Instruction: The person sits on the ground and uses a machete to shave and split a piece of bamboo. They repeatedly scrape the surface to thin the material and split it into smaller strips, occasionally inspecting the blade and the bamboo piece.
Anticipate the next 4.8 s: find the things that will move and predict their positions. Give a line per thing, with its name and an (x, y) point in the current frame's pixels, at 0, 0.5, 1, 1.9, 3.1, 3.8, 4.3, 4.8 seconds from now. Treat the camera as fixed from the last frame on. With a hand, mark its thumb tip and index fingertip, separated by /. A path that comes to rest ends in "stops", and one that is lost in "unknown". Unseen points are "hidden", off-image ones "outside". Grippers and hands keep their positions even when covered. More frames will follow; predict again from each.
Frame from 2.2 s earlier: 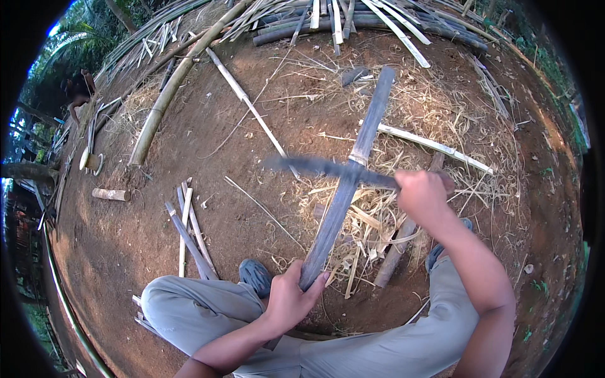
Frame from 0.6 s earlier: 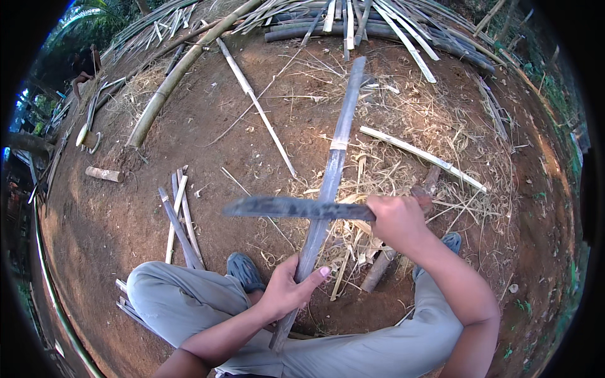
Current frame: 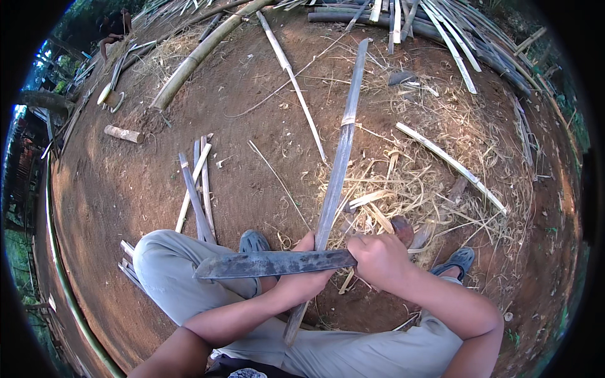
machete with curved wooden handle: (298, 262) (353, 178) (320, 261) (274, 217) (246, 218) (231, 289) (323, 229) (310, 233)
flat bamboo slat with grey skin: (336, 184) (356, 201) (333, 252) (278, 236) (271, 250) (293, 253) (305, 255) (298, 250)
left hand: (339, 259)/(327, 248) (350, 277)/(338, 266) (336, 292)/(327, 294) (287, 255)/(278, 261) (77, 334)/(122, 352) outside outside outside
right hand: (359, 255)/(361, 253) (392, 211)/(395, 211) (351, 284)/(358, 276) (304, 251)/(305, 212) (284, 250)/(289, 226) (290, 320)/(301, 306) (330, 276)/(334, 282) (330, 274)/(334, 279)

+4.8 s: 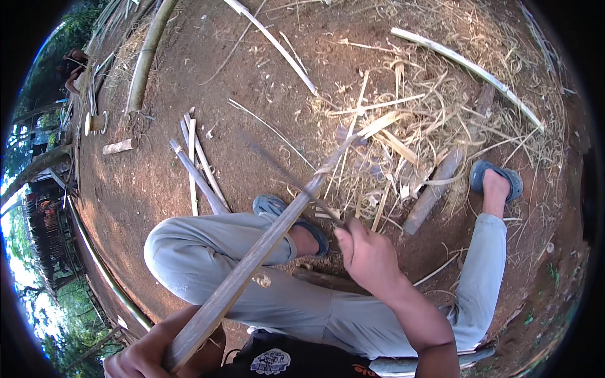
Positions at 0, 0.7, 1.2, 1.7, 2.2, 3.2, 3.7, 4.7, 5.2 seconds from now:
machete with curved wooden handle: (304, 192) (344, 156) (323, 178) (369, 158) (288, 221) (334, 168) (341, 169) (327, 172) (355, 165)
flat bamboo slat with grey skin: (272, 236) (272, 224) (274, 229) (270, 232) (235, 226) (227, 224) (236, 227) (224, 221) (236, 216)
right hand: (337, 240)/(347, 241) (354, 197)/(363, 205) (356, 212)/(366, 213) (369, 186)/(373, 192) (321, 227)/(328, 230) (345, 217)/(352, 200) (349, 217)/(353, 208) (348, 216)/(355, 210) (358, 208)/(361, 200)

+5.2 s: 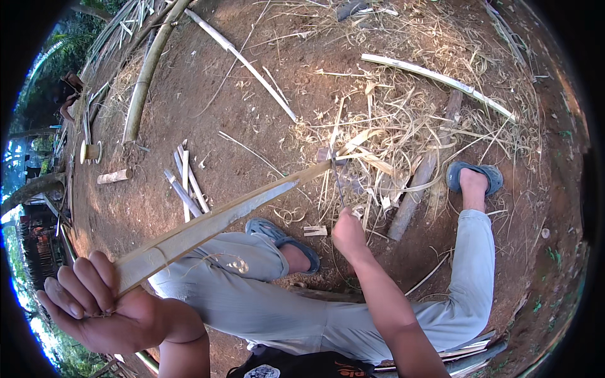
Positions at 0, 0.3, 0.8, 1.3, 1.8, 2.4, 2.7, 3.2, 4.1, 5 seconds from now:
machete with curved wooden handle: (337, 183) (344, 183) (321, 189) (310, 196) (320, 190) (338, 188) (341, 184) (349, 187) (329, 177) (342, 187)
flat bamboo slat with grey skin: (232, 213) (232, 213) (215, 203) (210, 212) (221, 213) (211, 205) (214, 209) (213, 204) (174, 117) (330, 111)
left hand: (45, 292)/(82, 320) (46, 291)/(81, 315) (50, 277)/(66, 270) (53, 312)/(75, 284) (51, 314)/(74, 286) (46, 290)/(69, 261) (51, 299)/(72, 273) (53, 284)/(74, 262) unknown
right hand: (344, 222)/(346, 214) (349, 217)/(351, 211) (325, 232)/(329, 234) (323, 239)/(329, 238) (328, 226)/(333, 227) (342, 223)/(347, 225) (346, 219)/(351, 220) (350, 219)/(354, 221) (316, 228)/(330, 227) (321, 222)/(324, 216)

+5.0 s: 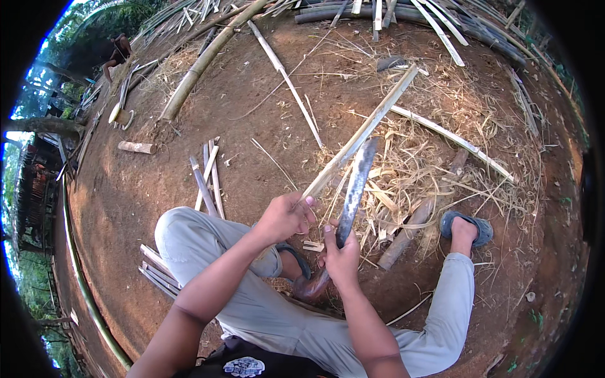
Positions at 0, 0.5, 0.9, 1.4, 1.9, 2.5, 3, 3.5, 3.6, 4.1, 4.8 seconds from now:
machete with curved wooden handle: (352, 203) (395, 212) (447, 222) (454, 231) (459, 237) (453, 237) (367, 227) (370, 225) (366, 221) (270, 218) (267, 221)
flat bamboo slat with grey skin: (357, 140) (342, 236) (385, 225) (379, 215) (392, 214) (386, 216) (298, 232) (245, 200) (254, 198) (267, 191) (281, 214)
left hand: (313, 201)/(313, 209) (310, 266)/(308, 282) (283, 244)/(284, 247) (287, 208)/(279, 219) (305, 209)/(292, 204) (271, 185)/(258, 173) (108, 325)/(166, 289) unknown
right hand: (328, 228)/(330, 225) (376, 207)/(378, 210) (433, 208)/(433, 212) (446, 214)/(444, 216) (453, 219)/(449, 222) (443, 220)/(442, 223) (358, 218)/(354, 229) (355, 228)/(348, 225) (350, 228)/(343, 226) (298, 263)/(305, 255) (305, 276)/(313, 264)

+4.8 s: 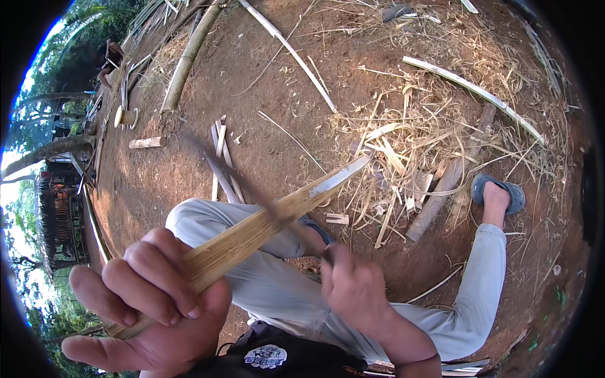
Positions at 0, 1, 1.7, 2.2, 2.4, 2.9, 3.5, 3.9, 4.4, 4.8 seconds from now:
machete with curved wooden handle: (272, 210) (358, 185) (360, 176) (363, 179) (337, 190) (344, 178) (300, 196) (310, 189) (365, 170) (369, 170)
flat bamboo slat with grey skin: (265, 225) (287, 248) (289, 191) (288, 180) (269, 180) (262, 177) (277, 173) (274, 168) (285, 165) (282, 160)
left hand: (67, 340)/(126, 319) outside/(154, 356) (42, 302)/(101, 298) (29, 275)/(89, 273) (30, 251)/(85, 256) (38, 231)/(86, 243) (37, 242)/(93, 257) (36, 210)/(86, 226) (34, 217)/(89, 232) (39, 201)/(94, 229)
right hand: (321, 267)/(329, 253) (370, 212)/(377, 215) (366, 218)/(369, 209) (369, 214)/(374, 222) (360, 225)/(364, 227) (354, 221)/(359, 225) (341, 226)/(348, 222) (345, 226)/(349, 227) (366, 206)/(370, 212) (372, 202)/(376, 206)

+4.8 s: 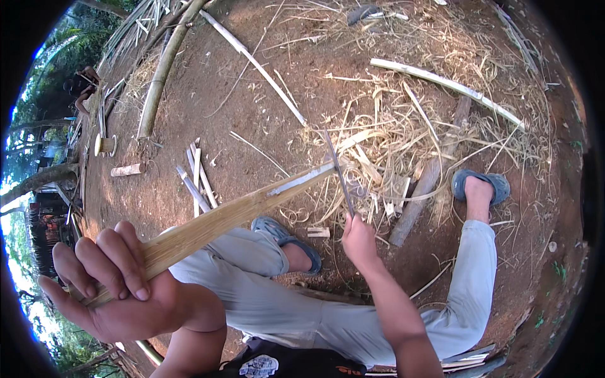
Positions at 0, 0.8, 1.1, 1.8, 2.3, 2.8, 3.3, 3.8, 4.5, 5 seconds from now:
machete with curved wooden handle: (342, 182) (346, 186) (355, 181) (343, 193) (351, 194) (259, 218) (241, 228) (235, 240) (335, 193) (304, 207)
flat bamboo slat with grey skin: (232, 214) (227, 215) (217, 207) (203, 220) (204, 206) (204, 228) (213, 249) (230, 252) (226, 256) (237, 230)
left hand: (44, 284)/(90, 297) (50, 282)/(90, 292) (42, 258)/(83, 271) (43, 278)/(76, 281) (42, 266)/(73, 268) (52, 303)/(84, 300) (68, 351)/(108, 345) (83, 360)/(127, 353) (84, 373)/(122, 363) (66, 341)/(102, 340)
right hand: (348, 214)/(353, 217) (350, 211)/(353, 218) (358, 210)/(361, 215) (345, 231)/(348, 231) (354, 231)/(356, 236) (306, 260)/(309, 252) (299, 274)/(308, 265) (304, 277)/(311, 272) (343, 230)/(346, 236) (333, 236)/(336, 241)

